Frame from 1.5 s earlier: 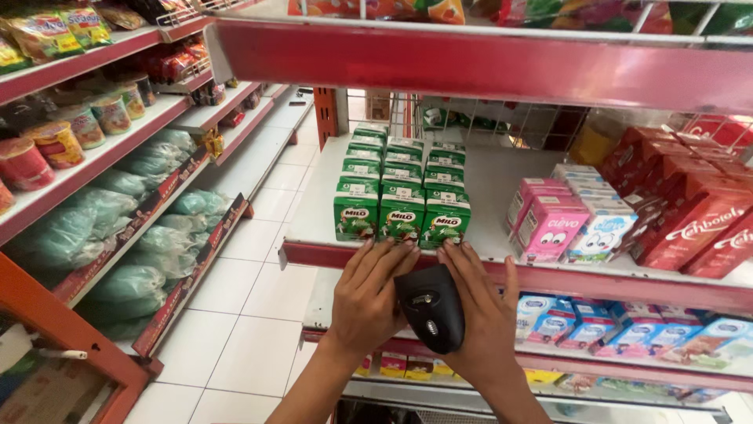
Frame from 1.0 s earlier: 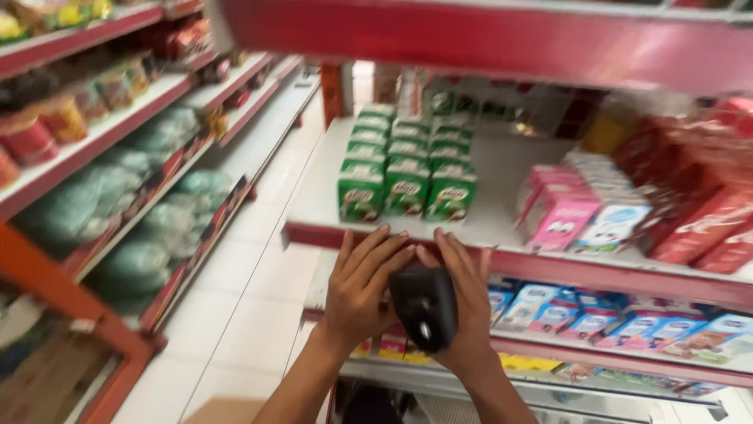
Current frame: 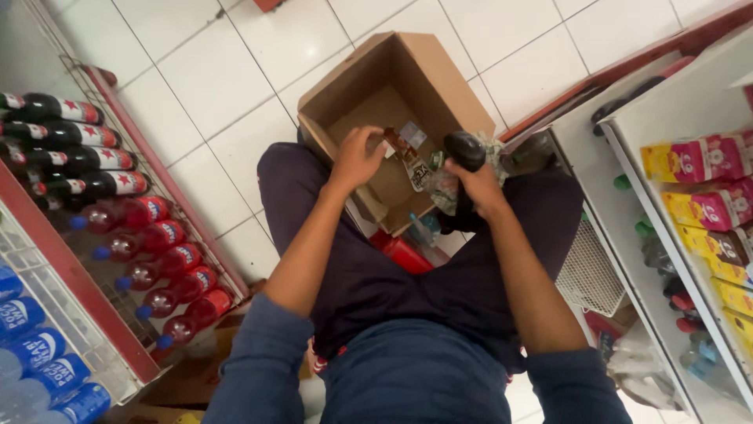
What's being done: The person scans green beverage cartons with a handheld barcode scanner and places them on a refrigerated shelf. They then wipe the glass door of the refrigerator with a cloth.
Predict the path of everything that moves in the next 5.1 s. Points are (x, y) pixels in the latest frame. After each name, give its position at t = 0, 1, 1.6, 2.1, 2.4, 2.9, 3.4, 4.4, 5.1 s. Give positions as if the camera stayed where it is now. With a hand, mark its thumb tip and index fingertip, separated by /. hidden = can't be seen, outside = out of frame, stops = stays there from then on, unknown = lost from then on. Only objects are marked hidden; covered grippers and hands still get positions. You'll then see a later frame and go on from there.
black barcode scanner: (465, 163) (425, 132) (428, 126) (435, 104) (451, 91) (446, 86) (435, 90) (435, 92) (480, 127)
green Milo carton: (386, 147) (386, 147) (380, 146) (404, 91) (410, 72) (397, 78) (397, 77) (393, 71) (421, 116)
left hand: (384, 145)/(380, 132) (393, 167)/(385, 155) (386, 158)/(391, 149) (406, 112)/(401, 103) (418, 89)/(393, 61) (405, 79)/(400, 74) (401, 74)/(407, 77) (395, 67)/(400, 76) (432, 141)/(427, 105)
right hand: (448, 164)/(448, 163) (411, 138)/(414, 144) (414, 131)/(419, 136) (422, 105)/(424, 94) (421, 102)/(435, 79) (429, 89)/(429, 81) (422, 105)/(427, 93) (426, 107)/(430, 90) (463, 144)/(478, 129)

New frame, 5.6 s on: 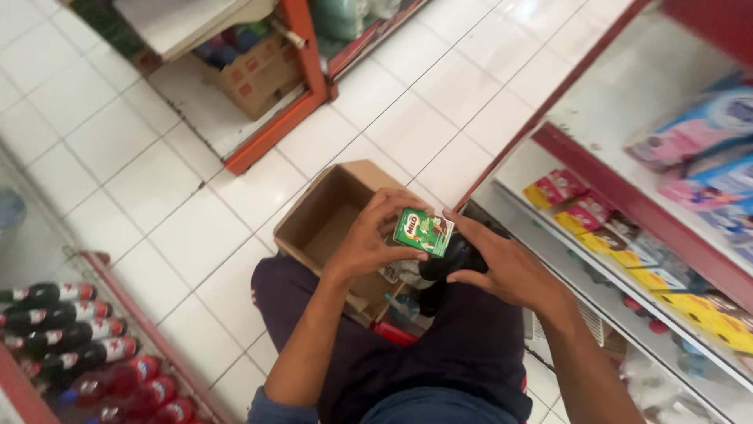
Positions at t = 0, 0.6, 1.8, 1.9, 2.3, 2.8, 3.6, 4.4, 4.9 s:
black barcode scanner: (453, 257) (574, 271) outside outside outside (657, 196) (437, 227) (427, 205) (406, 225)
green Milo carton: (422, 232) (597, 219) outside outside outside outside hidden hidden hidden
checkered cloth: (408, 273) (408, 273) (408, 273) (408, 273) (408, 273) (408, 273) (421, 254) (387, 180) (386, 256)
left hand: (425, 259)/(425, 208) (587, 263)/(634, 176) outside outside outside (655, 122)/(667, 121) (424, 272)/(427, 251) (388, 206)/(385, 183) (376, 240)/(373, 240)
right hand: (450, 282)/(449, 212) (572, 296)/(611, 239) outside outside (747, 202)/outside (633, 228)/(708, 160) (427, 231)/(439, 228) (420, 215)/(432, 201) (400, 233)/(404, 226)

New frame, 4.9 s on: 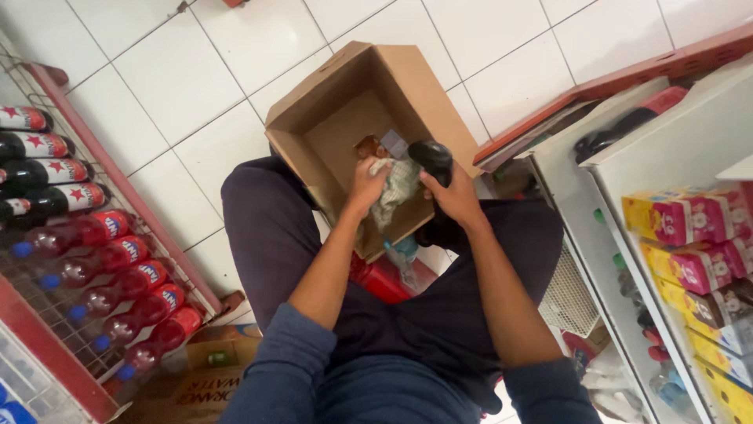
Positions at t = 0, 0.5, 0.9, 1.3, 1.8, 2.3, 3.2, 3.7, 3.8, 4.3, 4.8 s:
black barcode scanner: (434, 167) (372, 165) (382, 160) (377, 145) (348, 138) (337, 195) (378, 201) (438, 201) (466, 199) (454, 200) (426, 239)
green Milo carton: (419, 171) (419, 171) (419, 171) (417, 170) (419, 150) (398, 223) (411, 199) (413, 195) (411, 193) (416, 192) (395, 190)
checkered cloth: (397, 187) (347, 200) (333, 190) (361, 183) (381, 160) (369, 210) (369, 260) (387, 241) (391, 240) (378, 248) (374, 233)
left hand: (390, 166)/(387, 162) (373, 182)/(357, 174) (385, 178)/(370, 174) (382, 156)/(367, 157) (357, 127)/(362, 133) (344, 184)/(356, 182) (389, 221)/(407, 194) (399, 211)/(414, 188) (406, 216)/(418, 192) (402, 203)/(409, 167) (380, 175)/(406, 170)
right hand: (424, 176)/(431, 165) (403, 183)/(408, 175) (399, 173)/(406, 170) (399, 163)/(405, 159) (417, 165)/(436, 144) (404, 255)/(401, 238) (384, 251)/(403, 221) (416, 231)/(425, 207) (434, 223)/(444, 201) (414, 220)/(439, 203) (423, 263)/(432, 240)

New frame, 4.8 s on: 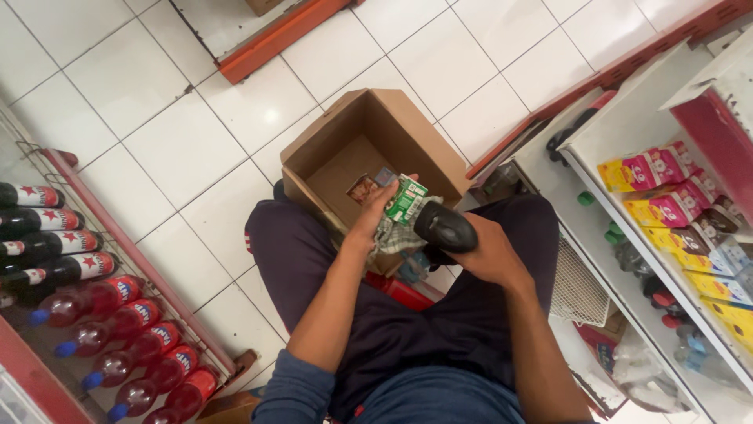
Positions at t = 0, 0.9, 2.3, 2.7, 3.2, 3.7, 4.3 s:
black barcode scanner: (446, 228) (449, 228) (711, 347) outside outside outside outside
green Milo carton: (406, 201) (408, 201) outside outside outside outside outside
checkered cloth: (397, 236) (398, 236) (673, 247) outside hidden outside outside
left hand: (397, 181)/(416, 178) (400, 181)/(419, 180) (751, 237)/outside outside unknown
right hand: (447, 250)/(451, 229) (449, 246)/(454, 229) (719, 313)/outside outside outside outside outside

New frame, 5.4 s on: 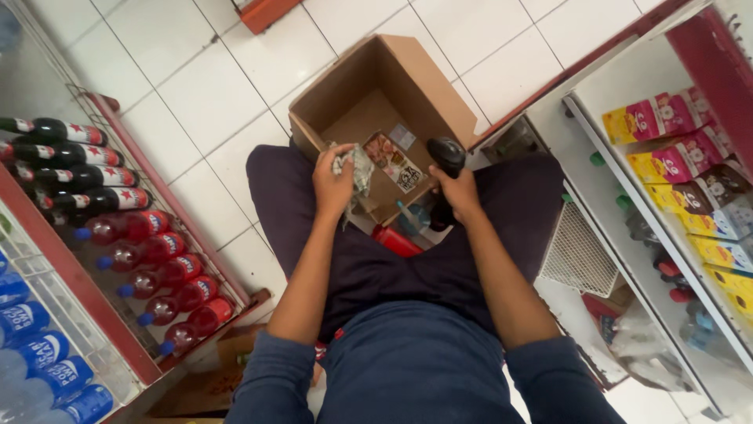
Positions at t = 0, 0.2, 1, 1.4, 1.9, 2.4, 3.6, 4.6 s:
black barcode scanner: (446, 165) (441, 173) (409, 141) (401, 144) (380, 117) (365, 70) (359, 71) outside
checkered cloth: (355, 173) (366, 173) (358, 184) (362, 184) (345, 144) (324, 96) (327, 97) outside
blue spray bottle: (413, 218) (413, 218) (397, 179) (394, 175) (374, 147) (358, 106) (349, 112) outside
open cardboard box: (379, 124) (379, 124) (351, 89) (321, 6) stops
left hand: (348, 159)/(349, 147) (359, 163)/(361, 149) (362, 177)/(363, 174) (368, 176)/(368, 183) (345, 142)/(328, 140) (335, 103)/(328, 95) (315, 81)/(304, 88) outside
right hand: (433, 169)/(434, 170) (428, 176)/(432, 178) (399, 150)/(408, 148) (389, 154)/(400, 147) (368, 126)/(377, 125) (353, 79)/(362, 82) (344, 93)/(353, 79) outside

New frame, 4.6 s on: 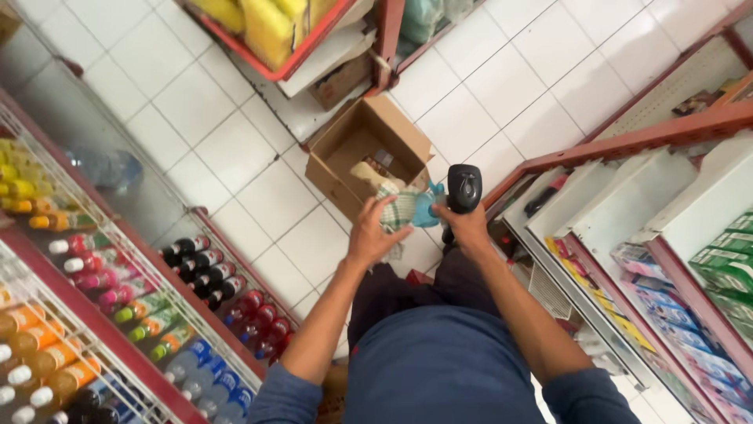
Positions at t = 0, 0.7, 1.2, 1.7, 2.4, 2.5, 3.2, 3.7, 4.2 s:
black barcode scanner: (462, 194) (535, 135) (657, 102) (747, 47) outside outside outside outside outside
checkered cloth: (398, 206) (497, 127) (637, 48) outside outside outside outside outside outside
blue spray bottle: (427, 207) (512, 136) (641, 75) outside outside outside outside outside outside
left hand: (409, 227)/(392, 195) (508, 147)/(510, 121) (645, 73)/(649, 48) outside outside outside outside outside outside
right hand: (431, 205)/(441, 200) (523, 132)/(524, 127) (652, 82)/(657, 77) outside outside outside outside outside outside

